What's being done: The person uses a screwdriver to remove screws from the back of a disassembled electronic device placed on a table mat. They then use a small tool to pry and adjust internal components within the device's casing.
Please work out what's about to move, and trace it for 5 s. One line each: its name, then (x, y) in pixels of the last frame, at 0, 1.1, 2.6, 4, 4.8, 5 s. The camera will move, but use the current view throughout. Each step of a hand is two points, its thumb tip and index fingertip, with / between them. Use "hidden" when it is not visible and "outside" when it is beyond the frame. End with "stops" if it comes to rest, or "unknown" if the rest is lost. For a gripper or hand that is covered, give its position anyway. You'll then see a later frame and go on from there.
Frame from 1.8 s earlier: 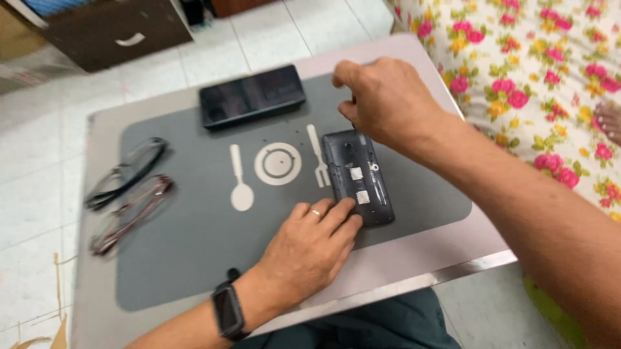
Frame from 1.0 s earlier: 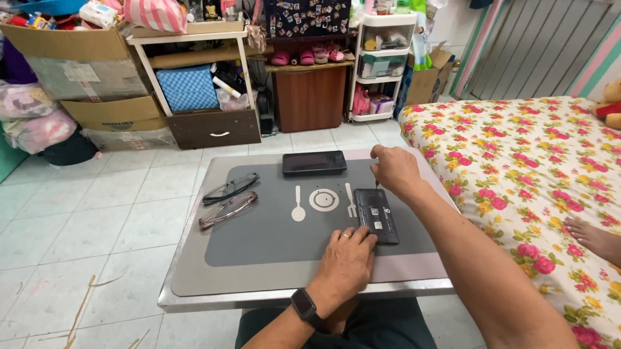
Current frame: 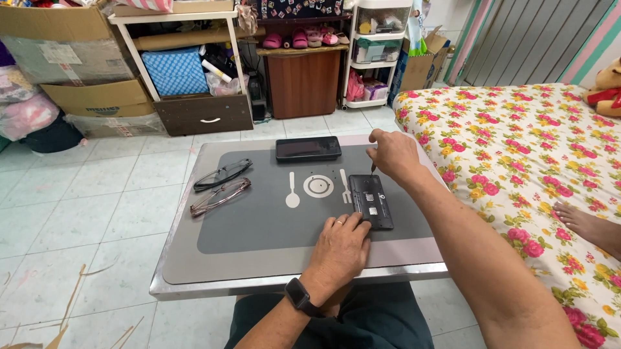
right hand: (368, 148)/(373, 140) (370, 145)/(370, 139) (378, 149)/(365, 138) (373, 151)/(368, 138) (376, 153)/(364, 141) (370, 144)/(360, 139)

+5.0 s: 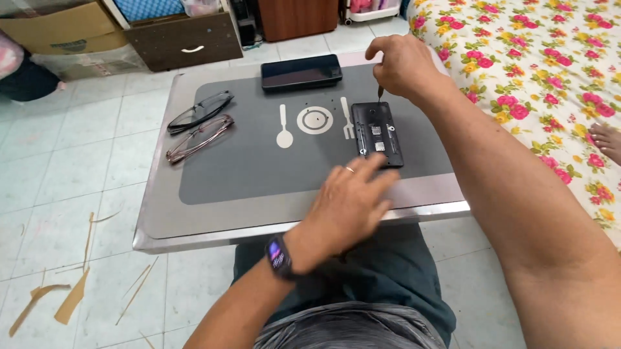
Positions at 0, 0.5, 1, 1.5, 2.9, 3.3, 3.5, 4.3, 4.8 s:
small brass-colored screwdriver: (381, 84) (386, 78) (388, 79) (392, 81) (379, 103) stops
black phone with back cover removed: (376, 135) (376, 135) (376, 135) (376, 135) (375, 151) (376, 153) stops
left hand: (391, 205)/(398, 187) (399, 203)/(394, 168) (325, 211)/(344, 191) (339, 231)/(349, 199) (407, 198)/(403, 173) (395, 197)/(396, 168) (394, 201)/(392, 176) (411, 216)/(385, 190) (410, 216)/(387, 188)
right hand: (380, 64)/(367, 58) (386, 65)/(376, 49) (382, 73)/(378, 57) (393, 70)/(380, 58) (382, 84)/(362, 70) (377, 86)/(370, 74) (371, 82)/(374, 70) (384, 77)/(367, 67) (378, 82)/(369, 74)

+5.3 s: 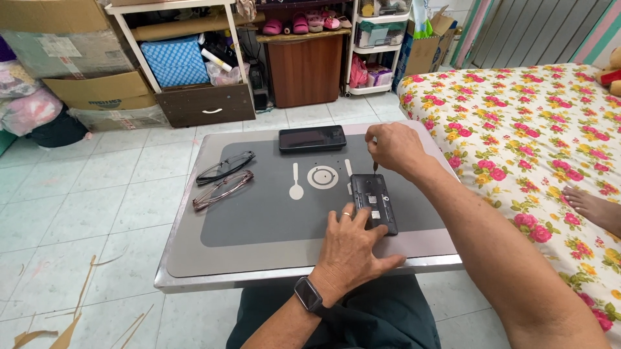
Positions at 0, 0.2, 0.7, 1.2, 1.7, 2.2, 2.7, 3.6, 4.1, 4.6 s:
small brass-colored screwdriver: (376, 160) (375, 164) (376, 158) (378, 159) (377, 161) (377, 162) (379, 161) (378, 165) (382, 157) (390, 153)
left hand: (404, 258)/(382, 234) (405, 261)/(383, 234) (400, 259)/(382, 232) (397, 259)/(381, 230) (397, 259)/(382, 232) (400, 259)/(384, 232) (395, 259)/(381, 233) (373, 239)/(372, 231) (376, 235)/(375, 219) (375, 232)/(377, 207)
right hand: (371, 141)/(369, 142) (374, 145)/(367, 139) (372, 146)/(368, 139) (370, 144)/(367, 138) (369, 145)/(367, 140) (379, 145)/(363, 138) (372, 141)/(374, 144) (382, 145)/(370, 136) (384, 149)/(369, 135) (386, 149)/(377, 134)

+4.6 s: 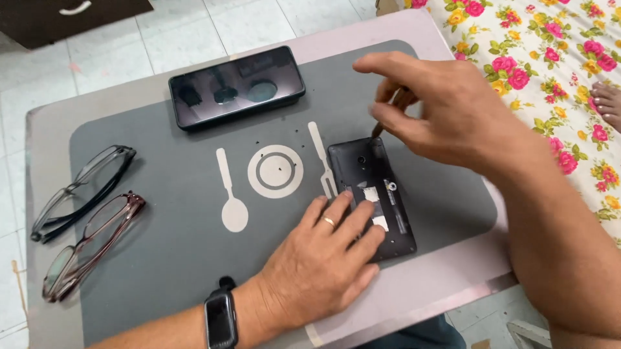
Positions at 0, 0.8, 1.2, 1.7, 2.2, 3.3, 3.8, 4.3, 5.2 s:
small brass-colored screwdriver: (388, 113) (384, 116) (387, 122) (390, 123) (387, 119) (383, 131) (386, 127) (392, 122) (386, 123)
left hand: (374, 265)/(375, 230) (375, 258)/(373, 224) (375, 259)/(375, 225) (377, 261)/(375, 224) (375, 255)/(375, 224) (391, 297)/(386, 233) (383, 282)/(374, 235) (379, 254)/(372, 229) (381, 259)/(372, 232)
right hand: (379, 105)/(359, 74) (395, 113)/(353, 91) (389, 113)/(363, 93) (381, 101)/(375, 93) (394, 117)/(351, 92) (381, 105)/(372, 99) (394, 104)/(369, 86) (384, 105)/(375, 83) (396, 113)/(363, 91)

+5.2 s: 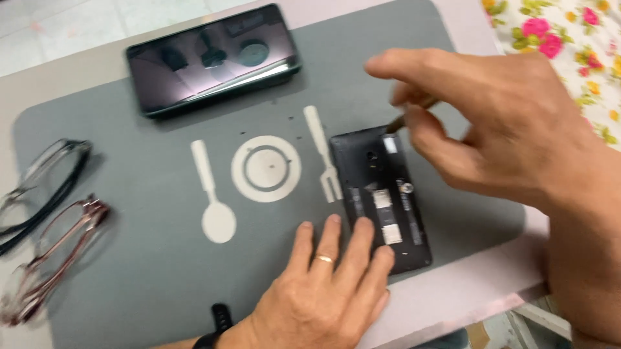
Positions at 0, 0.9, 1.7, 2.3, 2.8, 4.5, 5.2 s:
small brass-colored screwdriver: (408, 116) (406, 118) (408, 119) (410, 113) (424, 106) hidden (417, 110)
left hand: (393, 281)/(382, 249) (388, 282)/(378, 251) (384, 295)/(380, 282) (385, 306)/(377, 295) (383, 311)/(382, 295) (400, 330)/(378, 298) (389, 307)/(386, 284)
right hand: (420, 103)/(380, 72) (397, 84)/(395, 70) (399, 93)/(383, 68) (420, 77)/(382, 61) (410, 83)/(393, 56) unknown

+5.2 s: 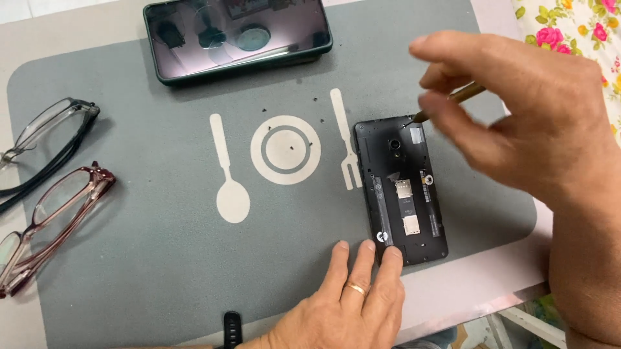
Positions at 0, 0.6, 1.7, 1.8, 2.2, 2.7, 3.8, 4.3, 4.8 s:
right hand: (443, 92)/(420, 51) (442, 97)/(431, 56) (455, 111)/(415, 70) (442, 102)/(419, 67) (435, 96)/(422, 64) (425, 99)/(417, 66) (457, 83)/(430, 79) (444, 87)/(434, 57) (431, 95)/(437, 28)

